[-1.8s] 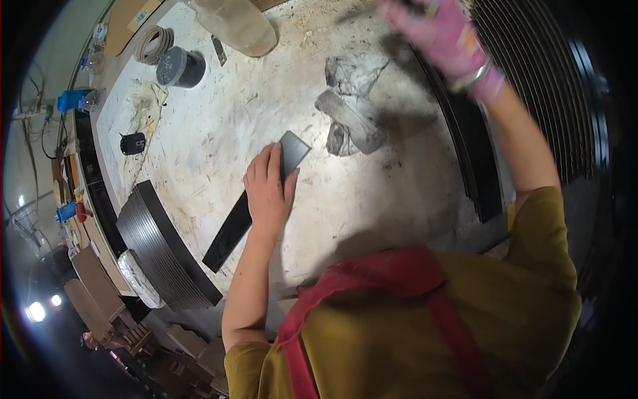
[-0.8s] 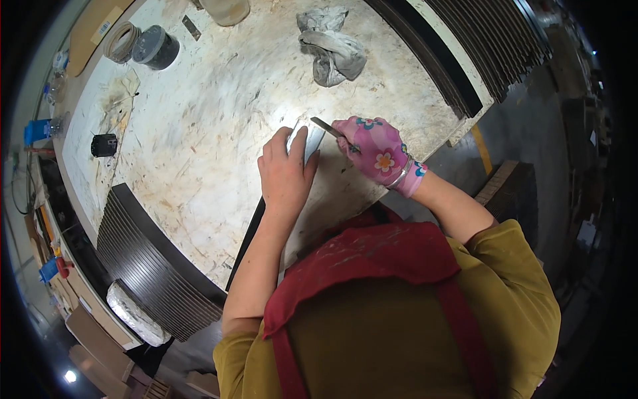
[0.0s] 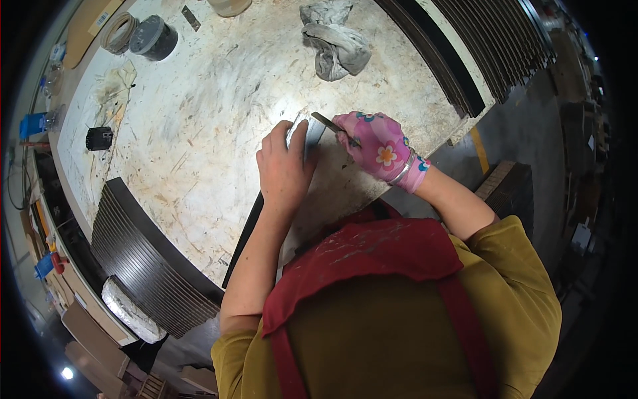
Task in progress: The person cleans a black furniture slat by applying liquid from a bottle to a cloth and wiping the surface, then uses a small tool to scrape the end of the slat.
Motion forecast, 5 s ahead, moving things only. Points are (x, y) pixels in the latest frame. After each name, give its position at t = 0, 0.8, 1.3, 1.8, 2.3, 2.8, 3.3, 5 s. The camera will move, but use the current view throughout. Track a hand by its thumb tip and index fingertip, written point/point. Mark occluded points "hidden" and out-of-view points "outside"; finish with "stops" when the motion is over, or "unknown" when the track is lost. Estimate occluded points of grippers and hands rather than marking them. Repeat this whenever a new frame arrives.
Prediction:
black furniture slat: (264, 199) (265, 199) (268, 189) (274, 179) (273, 178) (270, 177) (261, 196) (289, 186)
thin metal scraper blade: (328, 123) (325, 123) (334, 106) (327, 118) (318, 128) (307, 129) (340, 93) (330, 112)
left hand: (310, 155)/(304, 123) (311, 154)/(305, 124) (312, 153)/(298, 124) (298, 156)/(286, 127) (298, 156)/(279, 124) (290, 142)/(270, 113) (254, 141)/(263, 132) (331, 147)/(319, 122)
right hand: (345, 135)/(338, 124) (347, 140)/(343, 133) (351, 121)/(351, 116) (342, 136)/(343, 131) (334, 147)/(334, 141) (331, 149)/(329, 140) (359, 114)/(359, 111) (346, 124)/(347, 118)

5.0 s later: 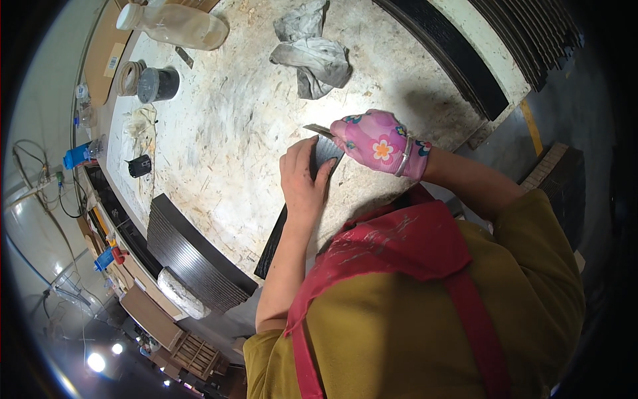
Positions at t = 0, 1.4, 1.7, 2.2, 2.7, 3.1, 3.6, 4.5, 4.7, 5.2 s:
black furniture slat: (289, 204) (306, 201) (291, 211) (291, 217) (300, 203) (292, 211) (262, 238) (274, 194) (279, 191) (287, 185)
thin metal scraper blade: (321, 131) outside hidden hidden hidden hidden hidden hidden hidden hidden
stained grey-white cloth: (310, 53) (310, 53) (310, 53) (310, 53) (332, 91) (335, 57) (301, 87) (294, 119) (298, 124) (297, 125)
left hand: (330, 162)/(314, 140) (323, 140)/(319, 138) (318, 139)/(315, 140) (320, 139)/(308, 142) (278, 270)/(242, 271) (277, 262)/(250, 260) (263, 266)/(236, 255) (243, 232)/(238, 226) (238, 227)/(239, 226) (238, 226)/(243, 229)
right hand: (339, 140)/(341, 133) outside outside unknown

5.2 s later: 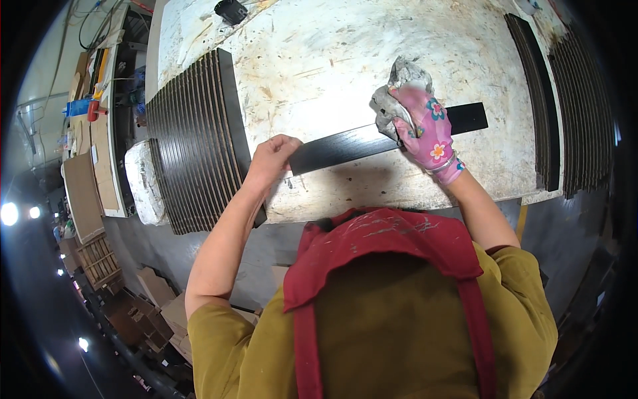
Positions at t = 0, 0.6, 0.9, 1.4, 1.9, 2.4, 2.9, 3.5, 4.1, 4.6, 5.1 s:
black furniture slat: (389, 137) (360, 114) (365, 96) (385, 92) (385, 95) stops
stained grey-white cloth: (400, 100) (413, 47) stops
cotton swab with black tip: hidden hidden outside outside outside (267, 46) (274, 63) (274, 61) (257, 70) stops
left hand: (300, 143)/(299, 150) (265, 113)/(271, 117) (262, 87)/(272, 91) outside outside (267, 40)/(267, 41) (274, 56)/(274, 59) (276, 53)/(272, 59) (255, 60)/(254, 65) (253, 61)/(252, 67) (258, 61)/(256, 66)
right hand: (398, 120)/(392, 90) (401, 112)/(402, 84) (376, 112)/(351, 107) (395, 87)/(373, 77) (398, 92)/(372, 83) (394, 93)/(371, 82) (391, 94)/(369, 85) (389, 88)/(367, 79) stops

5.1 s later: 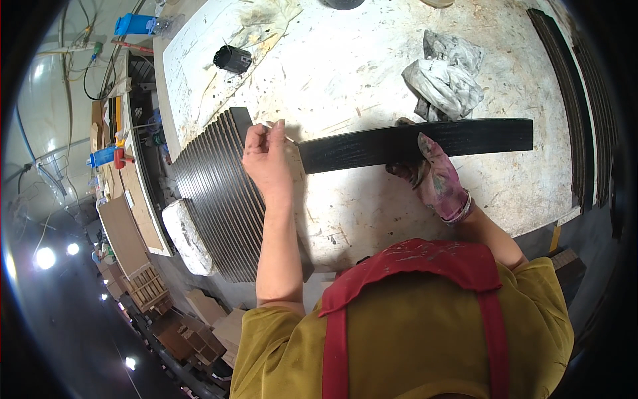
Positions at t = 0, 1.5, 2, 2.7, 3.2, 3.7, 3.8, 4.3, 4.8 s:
black furniture slat: (416, 142) (424, 131) (430, 147) (452, 153) (455, 148) (464, 143) stops
cotton swab with black tip: (281, 133) (230, 183) (223, 183) (261, 180) (272, 169) (295, 127) (305, 145) (352, 183) (350, 181)
left hand: (278, 123)/(277, 129) (225, 173)/(229, 179) (218, 173)/(222, 178) (253, 170)/(257, 173) (269, 163)/(270, 162) (291, 122)/(293, 121) (304, 139)/(305, 139) (354, 177)/(354, 179) (353, 174)/(351, 178)
right hand: (427, 133)/(399, 125) (412, 132)/(397, 124) (449, 132)/(429, 127) (487, 156)/(452, 122) (473, 151)/(451, 127) (464, 146)/(446, 129) (464, 144)/(448, 123) (459, 145)/(448, 130) (457, 144)/(445, 129)

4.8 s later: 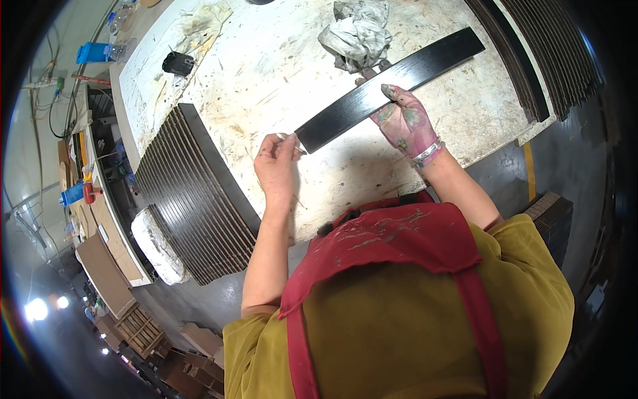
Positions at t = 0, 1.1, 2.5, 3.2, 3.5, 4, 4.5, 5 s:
black furniture slat: (389, 87) (395, 81) (344, 91) (346, 96) (346, 97) (351, 86) (365, 69) (269, 58)
cotton swab with black tip: (292, 145) (248, 92) (136, 52) (194, 22) (165, 29) (191, 27) hidden hidden
left hand: (293, 136)/(292, 140) (242, 86)/(248, 90) (121, 46)/(129, 45) (185, 14)/(194, 12) (152, 25)/(162, 22) (185, 23)/(190, 20) (230, 41)/(227, 28) (249, 49)/(275, 37)
right hand: (386, 86)/(371, 76) (371, 95)/(366, 92) (369, 116)/(352, 116) (359, 110)/(360, 117) (359, 108)/(360, 117) (360, 96)/(358, 104) (370, 69)/(372, 86) (330, 38)/(340, 43)

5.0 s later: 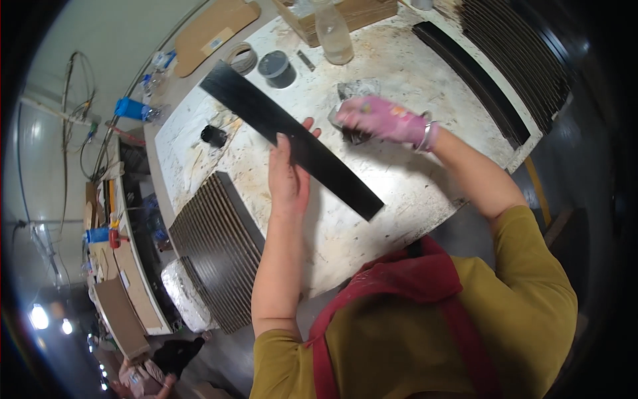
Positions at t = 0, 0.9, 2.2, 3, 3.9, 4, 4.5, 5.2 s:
black furniture slat: (293, 140) (306, 211) (205, 220) (196, 240) (259, 209) (263, 201) (225, 214) (250, 223)
stained grey-white cloth: (353, 110) (295, 56) (370, 163) (367, 173) (247, 102) (258, 94) (327, 86) (286, 81)
left hand: (279, 133)/(296, 123) (275, 187)/(311, 190) (135, 217)/(153, 198) (153, 246)/(182, 217) (263, 211)/(273, 203) (261, 201)/(272, 197) (219, 195)/(234, 182) (260, 207)/(269, 222)
right hand: (336, 123)/(344, 124) (296, 68)/(278, 53) (361, 195)/(342, 164) (369, 203)/(357, 166) (214, 90)/(215, 67) (229, 74)/(226, 67) (326, 51)/(310, 50) (262, 83)/(265, 58)

